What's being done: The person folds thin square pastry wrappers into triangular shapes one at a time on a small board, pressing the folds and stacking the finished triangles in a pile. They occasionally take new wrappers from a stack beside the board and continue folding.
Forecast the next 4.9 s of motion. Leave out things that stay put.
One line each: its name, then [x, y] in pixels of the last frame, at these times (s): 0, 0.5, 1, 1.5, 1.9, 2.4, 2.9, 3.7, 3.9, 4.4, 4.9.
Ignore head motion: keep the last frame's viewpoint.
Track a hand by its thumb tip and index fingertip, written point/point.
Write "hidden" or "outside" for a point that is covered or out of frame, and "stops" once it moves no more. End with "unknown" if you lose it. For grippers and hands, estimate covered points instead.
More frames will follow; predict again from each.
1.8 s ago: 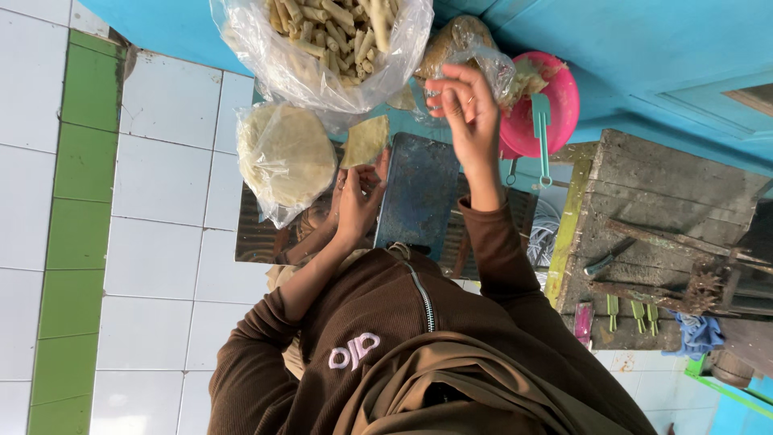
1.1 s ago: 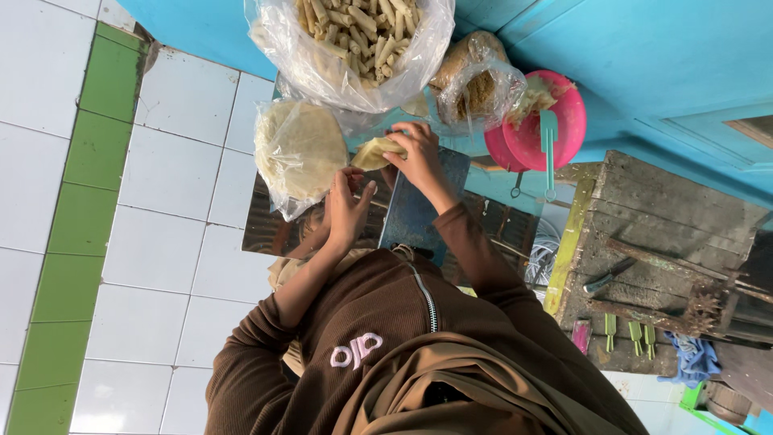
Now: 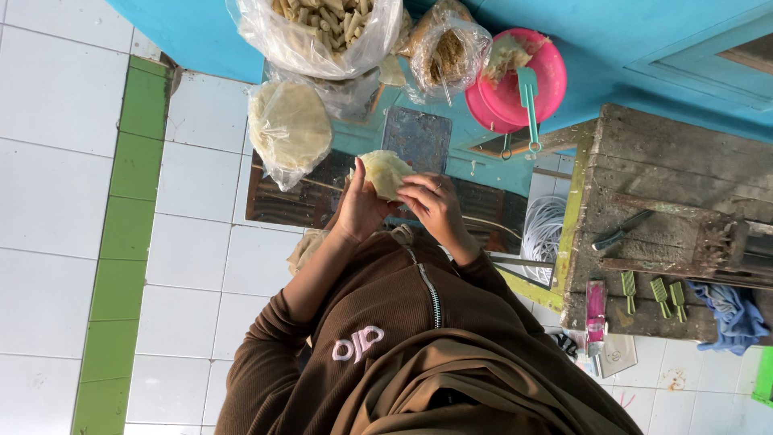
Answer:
stack of pale pastry wrappers: [385, 173] [381, 192] [369, 187] [369, 184] [376, 178] [385, 158] [384, 160] [387, 167] stops
thin pale pastry wrapper: hidden [410, 181] [430, 154] [413, 126] [415, 125] [423, 117] stops
left hand: [354, 157]/[402, 161] [397, 201]/[396, 191] [370, 176]/[378, 176] [373, 171]/[379, 171] [373, 160]/[388, 165] [349, 146]/[396, 147] [347, 145]/[394, 149] [355, 147]/[400, 156] [394, 167]/[401, 168] [402, 185]/[396, 172] [400, 184]/[395, 168]
right hand: [401, 196]/[402, 189] [430, 167]/[428, 165] [429, 138]/[427, 132] [419, 110]/[429, 96] [420, 114]/[439, 97] [398, 176]/[401, 161] [406, 162]/[403, 155] [414, 183]/[412, 175] [413, 181]/[413, 177] [421, 181]/[416, 175] [421, 181]/[418, 175]

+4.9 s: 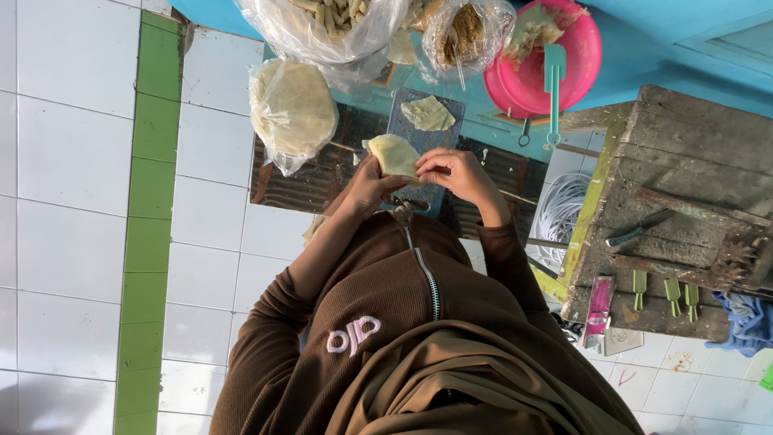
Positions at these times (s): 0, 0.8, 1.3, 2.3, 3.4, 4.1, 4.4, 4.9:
stack of pale pastry wrappers: [394, 156] [394, 155] [394, 154] [403, 176] [374, 161] [383, 138] [396, 124] [400, 125]
thin pale pastry wrapper: hidden hidden hidden [410, 155] [419, 118] [424, 119] [428, 118] [430, 118]
left hand: [403, 177]/[399, 157] [405, 179]/[403, 158] [405, 178]/[399, 158] [406, 193]/[406, 163] [383, 176]/[379, 154] [393, 158]/[388, 127] [402, 144]/[406, 110] [407, 143]/[414, 117]
right hand: [422, 178]/[419, 171] [417, 183]/[418, 171] [419, 177]/[417, 171] [431, 146]/[429, 149] [436, 113]/[443, 114] stops

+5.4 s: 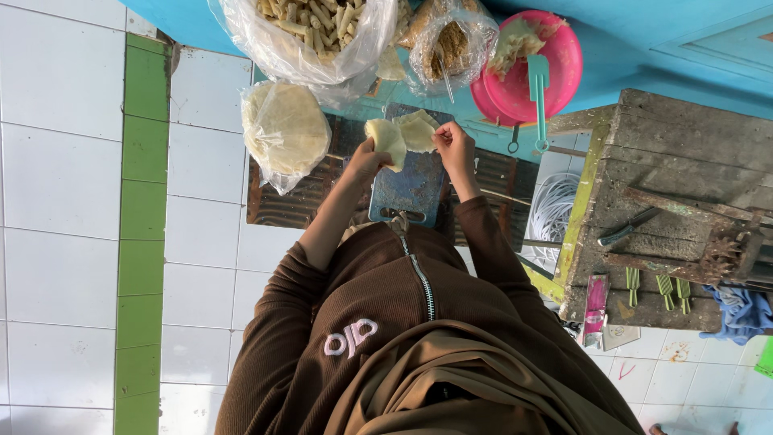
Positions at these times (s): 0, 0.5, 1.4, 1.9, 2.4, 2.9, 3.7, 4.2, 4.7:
stack of pale pastry wrappers: [386, 143] [376, 144] [406, 164] [394, 164] [391, 164] [383, 171] [387, 149] [383, 156] [362, 147]
thin pale pastry wrapper: hidden hidden hidden hidden hidden hidden [397, 138] [423, 148] [405, 147]
left hand: [397, 155]/[399, 131] [387, 168]/[382, 136] [386, 167]/[396, 159] [380, 167]/[397, 153] [376, 176]/[387, 157] [372, 186]/[381, 162] [377, 162]/[392, 151] [362, 158]/[376, 157] [343, 149]/[354, 149]
right hand: [430, 128]/[436, 128] [436, 132]/[443, 124] [419, 163]/[417, 155] [402, 175]/[405, 167] [402, 184]/[401, 177] [393, 189]/[393, 183] [401, 158]/[399, 156] [448, 144]/[434, 144] [417, 137]/[418, 128]

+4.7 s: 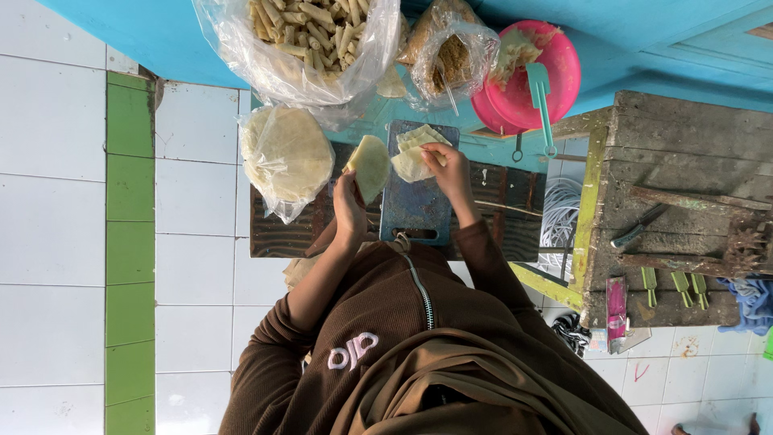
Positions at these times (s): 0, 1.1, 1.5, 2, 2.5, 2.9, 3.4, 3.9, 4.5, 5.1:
stack of pale pastry wrappers: [368, 167] [383, 169] [392, 157] [391, 157] [393, 155] [392, 156] [391, 153] [388, 163] [372, 163] [376, 164]
thin pale pastry wrapper: [413, 163] [419, 156] [419, 146] stops
thin pale pastry wrapper: hidden hidden hidden hidden hidden hidden hidden [406, 167] [443, 162] [416, 166]
left hand: [349, 171]/[360, 170] [367, 166]/[376, 174] [366, 172]/[389, 159] [370, 176]/[388, 160] [399, 182]/[395, 159] [390, 184]/[393, 161] [392, 182]/[388, 153] [378, 176]/[380, 155] [353, 169]/[360, 153] [357, 171]/[365, 155]
right hand: [425, 152]/[424, 143] [428, 151]/[442, 143] [392, 182]/[399, 173] [399, 185]/[401, 179] [404, 177]/[402, 174] [404, 174]/[403, 170] [402, 171]/[403, 166] [422, 164]/[415, 158] [453, 155]/[452, 150] [425, 158]/[435, 145]

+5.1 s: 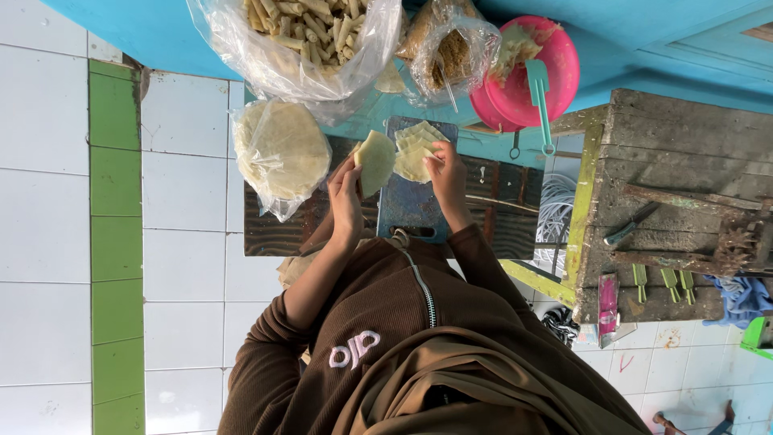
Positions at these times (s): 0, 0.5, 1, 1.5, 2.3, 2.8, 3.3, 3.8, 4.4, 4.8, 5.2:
stack of pale pastry wrappers: [374, 162] [388, 155] [388, 162] [390, 167] [373, 162] [381, 166] [389, 163] [393, 178] [374, 167] [374, 167] [385, 171]
thin pale pastry wrapper: hidden hidden hidden hidden hidden hidden hidden [417, 164] [414, 184] [417, 186] [474, 192]
left hand: [355, 169]/[362, 152] [376, 173]/[382, 161] [383, 177]/[381, 156] [386, 177]/[384, 156] [360, 171]/[361, 149] [368, 171]/[372, 155] [372, 171]/[387, 156] [385, 182]/[391, 163] [360, 173]/[364, 152] [359, 172]/[364, 152] [365, 170]/[374, 154]
right hand: [424, 155]/[433, 142] [388, 179]/[394, 169] [397, 173]/[394, 168] [413, 166]/[412, 164] [422, 166]/[426, 159] [424, 166]/[436, 152] [394, 177]/[402, 169] [439, 163]/[430, 163] [427, 177]/[423, 171] [426, 178]/[423, 170] [484, 184]/[483, 173]

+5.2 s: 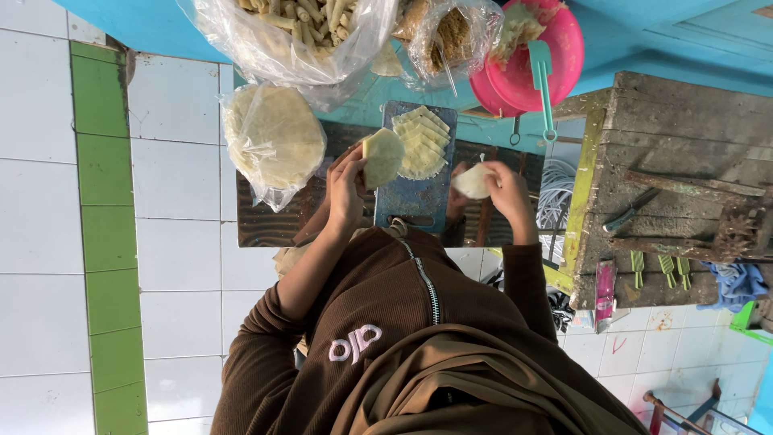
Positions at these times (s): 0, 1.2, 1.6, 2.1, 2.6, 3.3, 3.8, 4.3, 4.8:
stack of pale pastry wrappers: [382, 158] [414, 199] [415, 206] [423, 194] [419, 202] [416, 200] [389, 194] stops
thin pale pastry wrapper: [473, 180] [500, 177] stops
thin pale pastry wrapper: hidden [426, 180] [463, 173] [484, 183] stops
thin pale pastry wrapper: hidden hidden hidden hidden hidden [429, 197] [454, 171] [415, 177] [416, 171]
left hand: [361, 158]/[370, 141] [406, 195]/[414, 177] [404, 198]/[413, 188] [398, 195]/[416, 187] [418, 203]/[409, 184] [410, 188]/[396, 178] [374, 184]/[361, 183] stops
right hand: [484, 172]/[482, 160] [442, 177]/[437, 170] [490, 165]/[476, 163] [424, 204]/[431, 194] [429, 198]/[425, 193] [433, 190]/[429, 187] [463, 160]/[459, 154] [426, 160]/[431, 144] [428, 161]/[440, 141]

